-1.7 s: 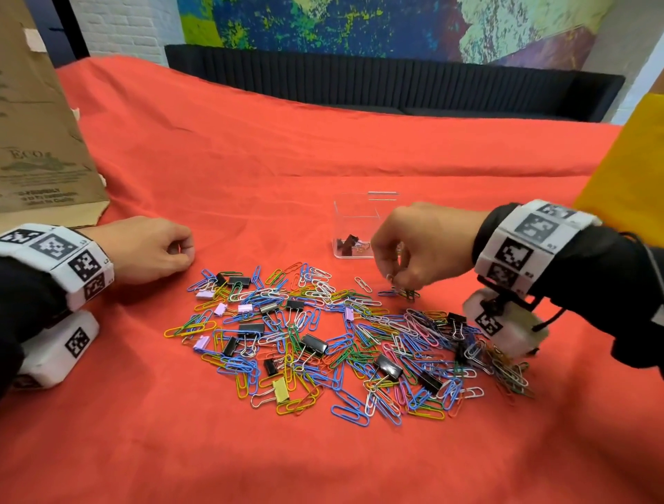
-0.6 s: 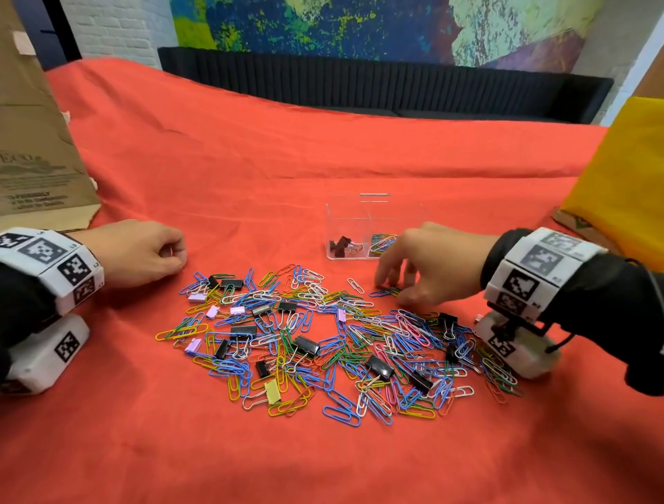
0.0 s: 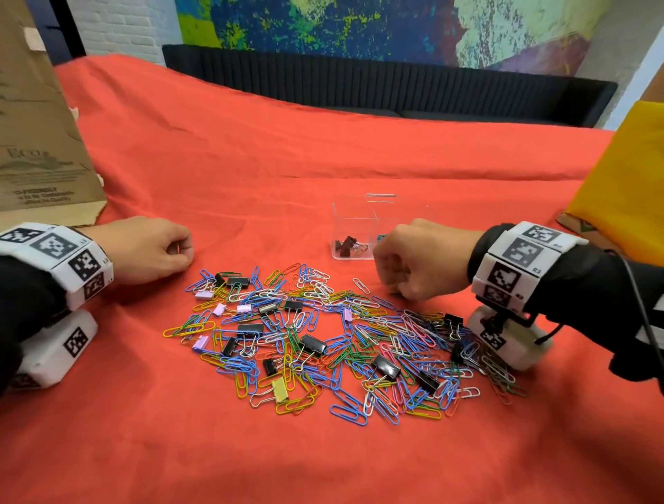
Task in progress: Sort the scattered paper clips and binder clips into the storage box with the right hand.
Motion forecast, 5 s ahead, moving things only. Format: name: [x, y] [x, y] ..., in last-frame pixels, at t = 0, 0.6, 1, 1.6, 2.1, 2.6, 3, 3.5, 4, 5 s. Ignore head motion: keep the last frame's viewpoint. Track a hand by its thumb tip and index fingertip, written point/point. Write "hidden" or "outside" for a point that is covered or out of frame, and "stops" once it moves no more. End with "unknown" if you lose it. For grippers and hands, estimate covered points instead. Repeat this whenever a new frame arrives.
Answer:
white paper clip: [361, 285] [361, 285] [361, 285] [392, 295] hidden hidden hidden hidden hidden hidden
bunch of blue and yellow paper clips: hidden hidden hidden hidden [424, 314] [414, 314] [421, 307] [421, 307] [404, 305] [412, 203]
right hand: [405, 282]/[390, 286] [401, 288]/[392, 288] [387, 306]/[338, 286] [409, 294]/[401, 295] [420, 202]/[408, 201] [427, 316]/[416, 310] [434, 249]/[428, 250] [422, 221]/[415, 222] [415, 303]/[403, 307] [406, 194]/[397, 194]

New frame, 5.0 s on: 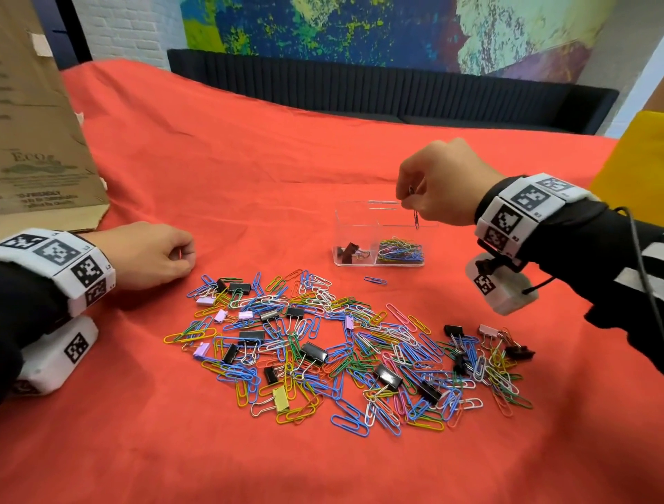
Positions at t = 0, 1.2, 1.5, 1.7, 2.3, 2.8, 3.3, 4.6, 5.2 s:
bunch of pink, yellow and blue paper clips: [407, 320] [407, 320] [417, 327] [417, 320] [420, 296] hidden hidden hidden hidden
pale pink binder clip: [488, 330] [488, 330] [488, 330] [488, 330] [488, 330] [488, 330] [488, 330] [458, 320] [451, 322]
black binder clip: [519, 352] [519, 352] [519, 352] [519, 352] [519, 352] [519, 352] [519, 352] [471, 311] [466, 314]
right hand: [409, 201]/[400, 201] [431, 324]/[385, 320] [427, 322]/[410, 329] [429, 310]/[412, 316] [422, 305]/[410, 304] [408, 211]/[400, 206] [518, 344]/[473, 336] [466, 323]/[449, 316] [466, 334]/[438, 320]

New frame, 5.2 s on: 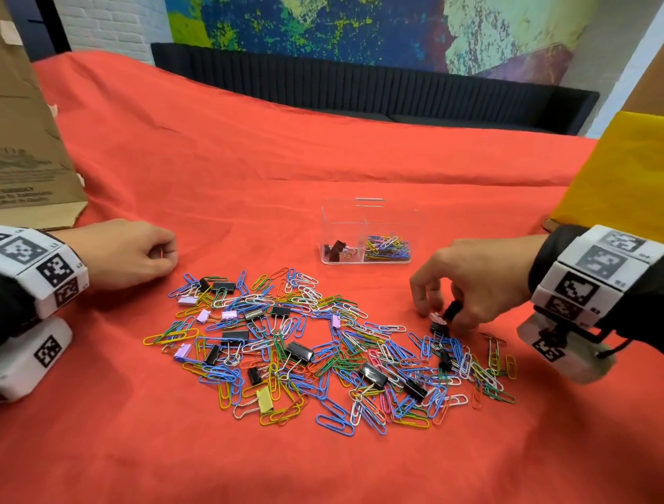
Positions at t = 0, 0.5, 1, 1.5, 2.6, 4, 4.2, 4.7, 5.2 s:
pale pink binder clip: [438, 319] [397, 211] [345, 252] [345, 252] hidden hidden hidden hidden hidden
black binder clip: [452, 311] [406, 202] [354, 249] [354, 249] hidden hidden hidden hidden hidden
black binder clip: [439, 328] [439, 328] [439, 328] [439, 332] [351, 246] hidden hidden hidden hidden
tangled bunch of colored paper clips: hidden [489, 372] [489, 372] [489, 372] [489, 372] [445, 334] [444, 319] [398, 211] hidden
right hand: [452, 330]/[424, 317] [400, 213]/[392, 207] [371, 200]/[368, 192] [462, 343]/[422, 344] [388, 217]/[375, 212] [450, 331]/[434, 328] [458, 303]/[446, 305] [411, 190]/[400, 193] [422, 231]/[410, 229]

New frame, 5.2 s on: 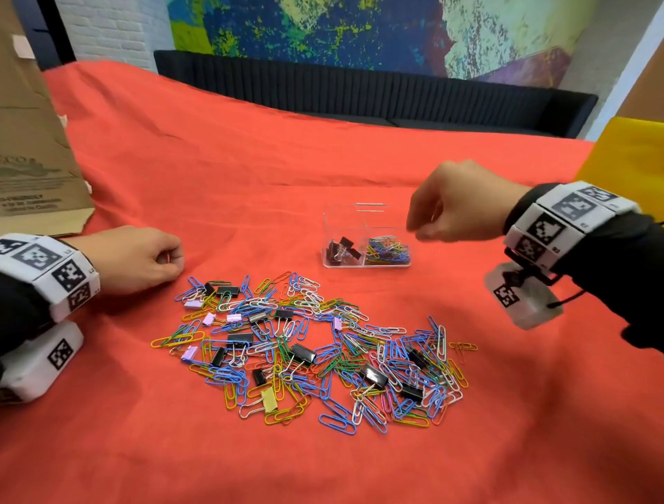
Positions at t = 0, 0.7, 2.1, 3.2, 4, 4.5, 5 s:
black binder clip: [417, 358] [417, 358] [417, 358] [419, 360] [357, 203] [344, 245] hidden
bunch of blue and yellow paper clips: [426, 338] [432, 331] [401, 198] hidden hidden hidden hidden
small bunch of mixed paper clips: hidden hidden hidden hidden [446, 357] [446, 357] [425, 344]
right hand: [421, 235]/[409, 233] [443, 333]/[432, 329] [403, 196]/[393, 194] [431, 374]/[399, 353] [361, 212]/[352, 202] [456, 358]/[396, 324] [430, 348]/[417, 344]

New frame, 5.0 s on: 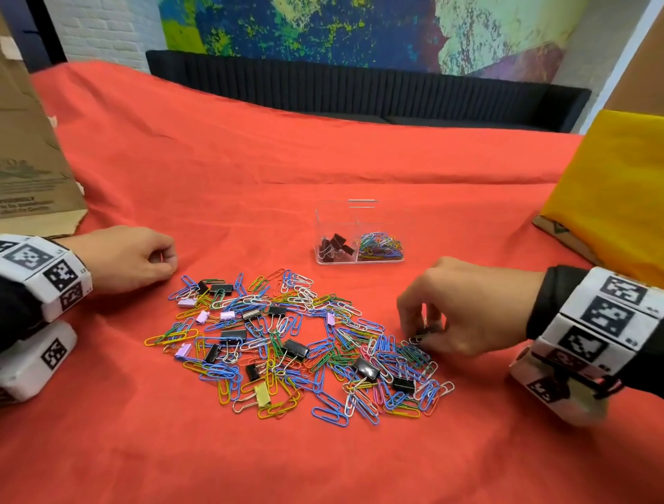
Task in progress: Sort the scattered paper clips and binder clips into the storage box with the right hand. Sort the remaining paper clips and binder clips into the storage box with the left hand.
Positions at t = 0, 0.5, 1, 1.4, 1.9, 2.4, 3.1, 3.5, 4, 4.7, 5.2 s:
small bunch of mixed paper clips: [418, 337] [404, 208] hidden hidden hidden hidden hidden hidden hidden hidden hidden
bunch of yellow, blue and white paper clips: hidden [424, 335] [424, 335] [424, 335] [417, 333] [410, 330] [391, 238] hidden hidden hidden hidden
bunch of mostly blue paper clips: hidden hidden hidden [415, 359] [415, 359] [415, 359] [415, 359] [415, 359] [423, 342] [393, 207] hidden
left hand: [175, 268]/[168, 273] [175, 267]/[168, 272] [176, 268]/[168, 273] [273, 259]/[262, 259] [463, 349]/[425, 320] [426, 311]/[436, 314] [399, 214]/[408, 211] [476, 358]/[432, 321] [429, 343]/[429, 332] [410, 195]/[412, 189] [464, 307]/[424, 284]
right hand: [422, 340]/[410, 337] [406, 195]/[395, 195] [405, 197]/[401, 195] [464, 289]/[472, 291] [456, 289]/[458, 290] [455, 290]/[458, 290] [458, 289]/[458, 290] [455, 291]/[458, 291] stops

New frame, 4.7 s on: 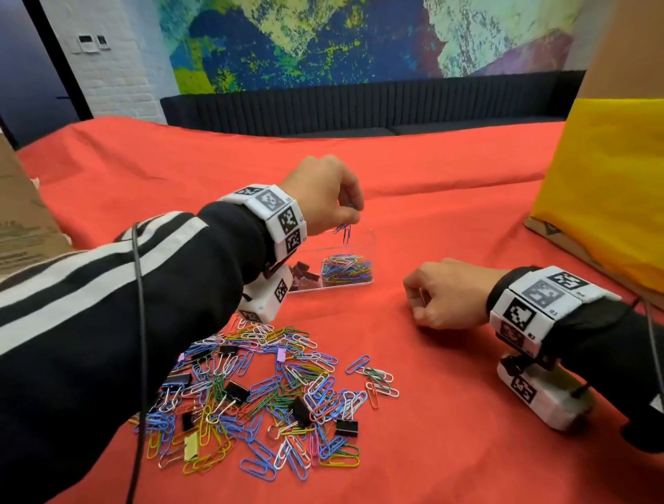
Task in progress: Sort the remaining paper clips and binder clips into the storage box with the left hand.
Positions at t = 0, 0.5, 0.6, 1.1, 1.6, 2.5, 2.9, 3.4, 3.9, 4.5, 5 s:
bunch of blue, green and white paper clips: [373, 378] [373, 378] [376, 376] [391, 364] [362, 266] hidden hidden hidden hidden hidden hidden
white paper clip: hidden hidden hidden hidden [363, 361] [363, 361] [371, 362] [359, 353] [346, 344] hidden hidden
black binder clip: [347, 427] [347, 427] [347, 427] [347, 427] [347, 427] [347, 427] [347, 427] [342, 426] [343, 357] [303, 223] [300, 273]
left hand: [359, 217]/[361, 210] [403, 337]/[372, 311] [400, 394]/[372, 345] [384, 373]/[382, 357] [352, 275]/[355, 272] [376, 335]/[368, 317] [369, 356]/[372, 357] [375, 426]/[374, 382] [345, 367]/[363, 346] [307, 230]/[314, 216] [333, 224]/[347, 222]

